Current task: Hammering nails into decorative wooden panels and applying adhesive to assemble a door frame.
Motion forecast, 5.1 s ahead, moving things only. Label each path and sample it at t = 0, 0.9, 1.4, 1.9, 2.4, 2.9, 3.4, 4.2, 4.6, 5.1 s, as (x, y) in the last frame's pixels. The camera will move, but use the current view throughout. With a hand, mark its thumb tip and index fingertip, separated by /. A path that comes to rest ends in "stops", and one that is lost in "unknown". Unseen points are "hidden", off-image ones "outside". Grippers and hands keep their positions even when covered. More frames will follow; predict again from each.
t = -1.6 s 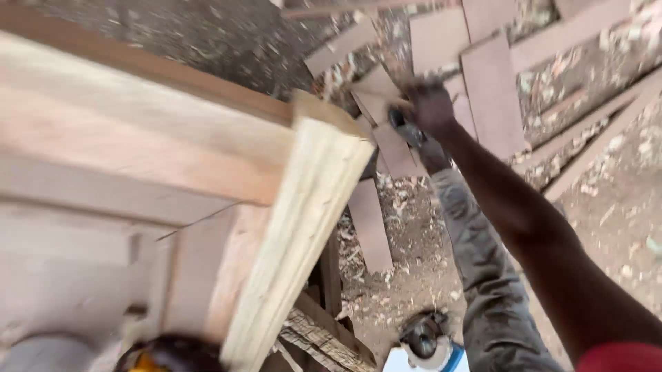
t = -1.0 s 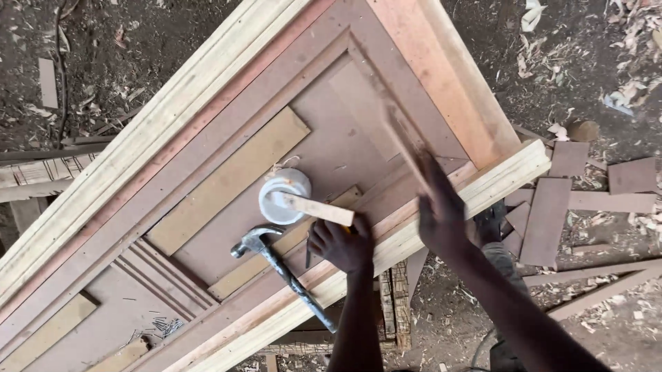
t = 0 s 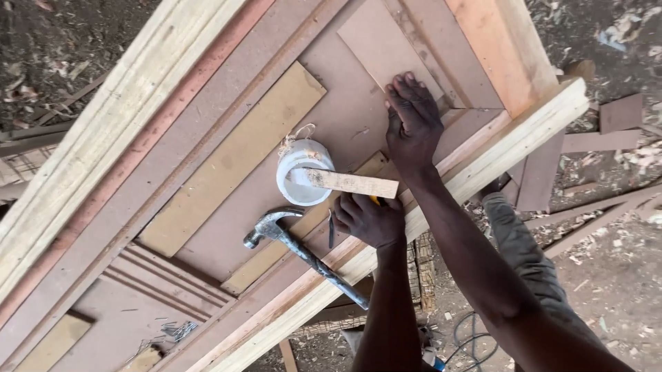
short brown board piece: (385, 54) (388, 71) (384, 60) (387, 54) (383, 54) (388, 75) (388, 75) (388, 75) (388, 75) (381, 60)
wooden glue spreader: (346, 183) (346, 183) (346, 183) (346, 183) (346, 183) (346, 183) (337, 179) (332, 193) (389, 152) (422, 110)
yellow tape measure: (374, 200) (374, 203) (374, 203) (374, 203) (374, 203) (371, 195) (298, 253) (246, 292) stops
white glue tub: (305, 173) (305, 173) (305, 173) (305, 173) (305, 173) (305, 173) (305, 173) (291, 184) (274, 199) (274, 199)
left hand: (378, 189)/(362, 194) (378, 189)/(362, 195) (385, 183)/(359, 193) (386, 186)/(348, 191) (383, 183)/(358, 195) (371, 189)/(361, 191) (302, 257)/(284, 251) (326, 192)/(263, 186) (314, 214)/(270, 236) (427, 112)/(401, 124)
right hand: (385, 99)/(386, 88) (423, 88)/(425, 71) (388, 101)/(392, 76) (390, 100)/(398, 73) (388, 100)/(392, 80) (414, 126)/(413, 105) (350, 188)/(338, 171) (355, 193)/(343, 180) (413, 162)/(414, 147) (451, 121)/(448, 103)

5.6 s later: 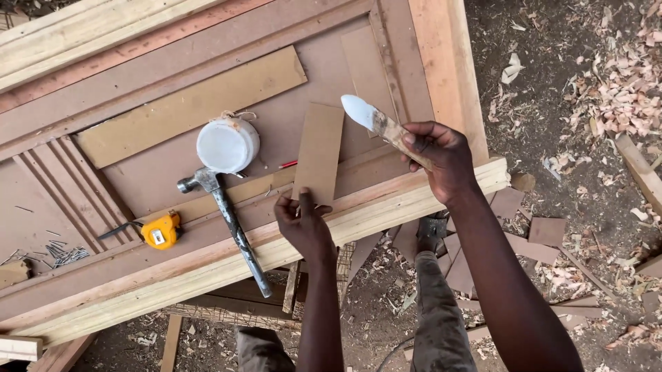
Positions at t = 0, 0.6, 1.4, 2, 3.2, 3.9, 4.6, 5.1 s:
short brown board piece: (319, 153) (304, 143) (308, 133) (318, 130) (305, 138) stops
narrow brown board piece: (365, 70) (365, 70) (365, 70) (365, 70) (373, 88) (349, 154) (343, 154) (338, 155)
wooden glue spreader: (385, 127) (346, 142) (330, 176) (336, 136) (418, 108) (371, 140) (371, 149) (369, 136)
left hand: (301, 191)/(293, 192) (324, 192)/(274, 167) (319, 184)/(270, 157) (329, 180)/(281, 150) (386, 127)/(372, 125) (325, 197)/(326, 191) (317, 197)/(316, 191) (309, 198)/(311, 189)
right hand: (404, 138)/(404, 128) (361, 155)/(362, 144) (358, 182)/(359, 183) (361, 150)/(356, 144) (426, 139)/(437, 120) (391, 143)/(389, 152) (384, 160)/(390, 151) (385, 146)/(389, 140)

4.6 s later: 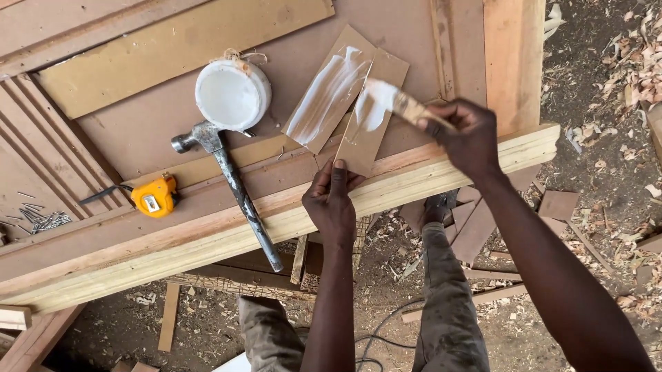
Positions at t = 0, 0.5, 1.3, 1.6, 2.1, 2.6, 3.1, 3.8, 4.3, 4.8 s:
narrow brown board piece: (371, 113) (368, 114) (368, 113) (369, 115) (371, 112) (379, 97) (394, 73) (384, 41) (401, 49) (401, 32)
wooden glue spreader: (407, 107) (406, 90) (392, 150) (401, 131) (384, 160) (407, 73) (449, 126) (471, 118) (492, 121) (506, 117)
left hand: (340, 164)/(337, 155) (330, 164)/(331, 154) (336, 157)/(339, 145) (325, 161)/(330, 148) (318, 166)/(332, 156) (343, 148)/(344, 144) (370, 136)/(366, 132) (372, 113)/(360, 108) (410, 119)/(414, 118) (423, 93)/(427, 91)
right hand: (421, 121)/(428, 110) (424, 104)/(427, 97) (422, 172)/(408, 157) (431, 157)/(420, 142) (416, 181)/(404, 165) (419, 99)/(421, 76) (449, 160)/(460, 137) (473, 167)/(485, 145) (490, 168)/(502, 146) (502, 164)/(513, 142)

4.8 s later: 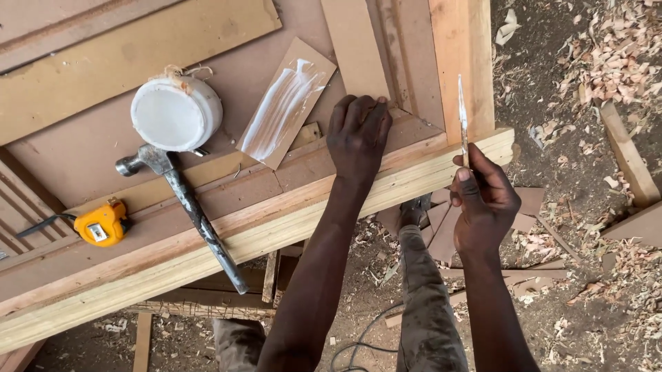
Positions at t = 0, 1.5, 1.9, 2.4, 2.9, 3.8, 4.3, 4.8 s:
short brown board piece: (286, 103) (290, 105) (268, 112) (342, 89) (366, 52) (381, 45) (359, 46) hidden
narrow brown board piece: (355, 43) (367, 69) stops
wooden glue spreader: (463, 126) (379, 146) (329, 134) (287, 133) stops
left hand: (383, 103)/(386, 101) (285, 162)/(235, 141) (269, 200)/(242, 195) (340, 153)/(319, 158) (365, 113)/(351, 122) (349, 244)/(344, 209) (231, 297)/(229, 262) outside
right hand: (462, 172)/(472, 150) (382, 178)/(395, 155) (329, 155)/(343, 131) (346, 146)/(354, 128) (358, 96)/(364, 89) (357, 75)/(379, 71) (337, 104)/(360, 85) (220, 245)/(222, 214)

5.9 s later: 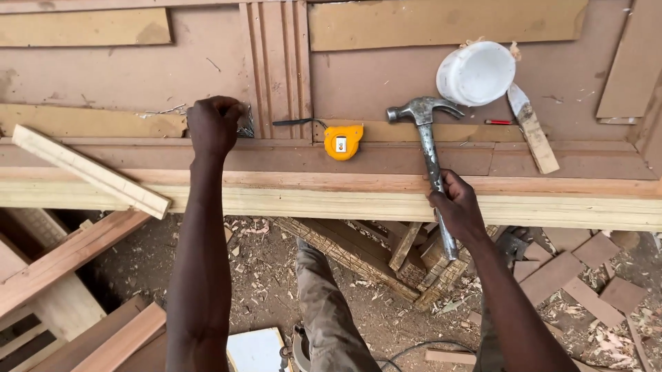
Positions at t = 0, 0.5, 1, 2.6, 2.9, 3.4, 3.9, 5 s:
short brown board piece: (633, 60) (633, 60) (633, 60) hidden (661, 89) (660, 73) stops
metal claw hammer: (431, 165) (429, 167) (570, 245) outside outside outside outside (643, 180)
left hand: (237, 110)/(241, 111) (231, 124)/(222, 132) (496, 208)/(489, 194) unknown
right hand: (431, 196)/(426, 179) (434, 205)/(430, 184) (556, 285)/(562, 255) (652, 284)/(659, 259) (654, 271)/(660, 244) (655, 239)/(659, 215) (650, 207)/(661, 188) (644, 198)/outside

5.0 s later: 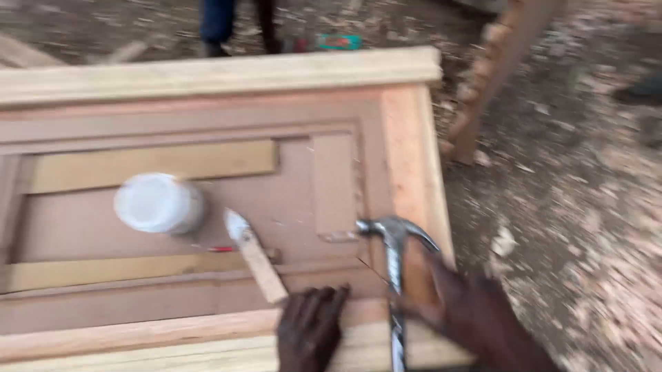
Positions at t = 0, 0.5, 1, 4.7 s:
left hand: (320, 308)/(345, 287) (315, 304)/(336, 292) (328, 299)/(341, 284) outside
right hand: (391, 315)/(416, 267) (424, 72)/(420, 67) (238, 275)/(214, 278) outside

